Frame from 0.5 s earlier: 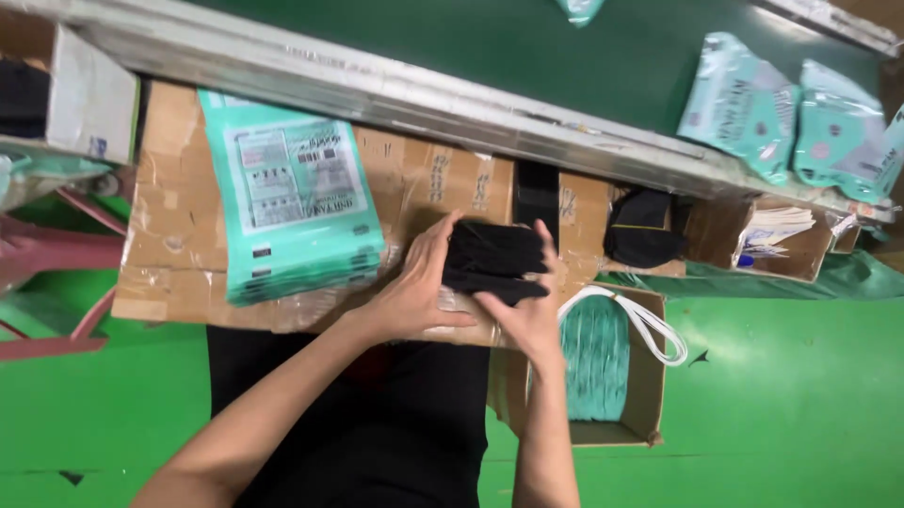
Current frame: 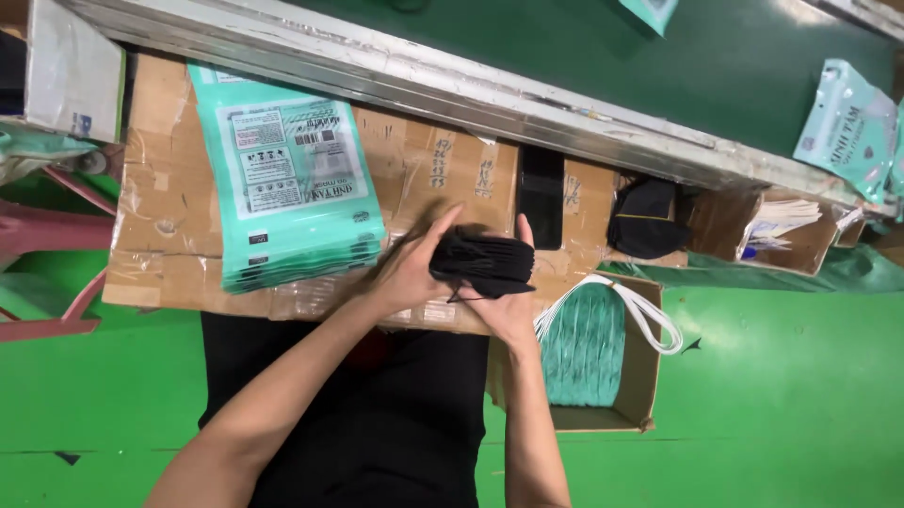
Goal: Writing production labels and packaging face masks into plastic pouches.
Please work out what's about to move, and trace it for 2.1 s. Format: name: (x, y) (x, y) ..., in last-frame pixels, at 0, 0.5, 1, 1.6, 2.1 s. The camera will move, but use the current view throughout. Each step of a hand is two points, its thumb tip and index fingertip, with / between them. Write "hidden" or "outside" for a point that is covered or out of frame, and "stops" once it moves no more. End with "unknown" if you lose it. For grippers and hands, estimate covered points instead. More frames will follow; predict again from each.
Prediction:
stack of black face masks: (482, 264) (511, 243) (370, 243) (429, 276) (388, 237)
teal plastic pouch: (294, 172) (294, 172) (282, 172) (420, 186) (372, 191)
left hand: (463, 294)/(455, 206) (351, 260)/(360, 239) (317, 219)/(318, 210) (380, 273)/(347, 233) (381, 265)/(371, 256)
right hand: (461, 285)/(517, 224) (536, 248)/(535, 232) (392, 226)/(396, 203) (446, 263)/(461, 233) (421, 308)/(423, 301)

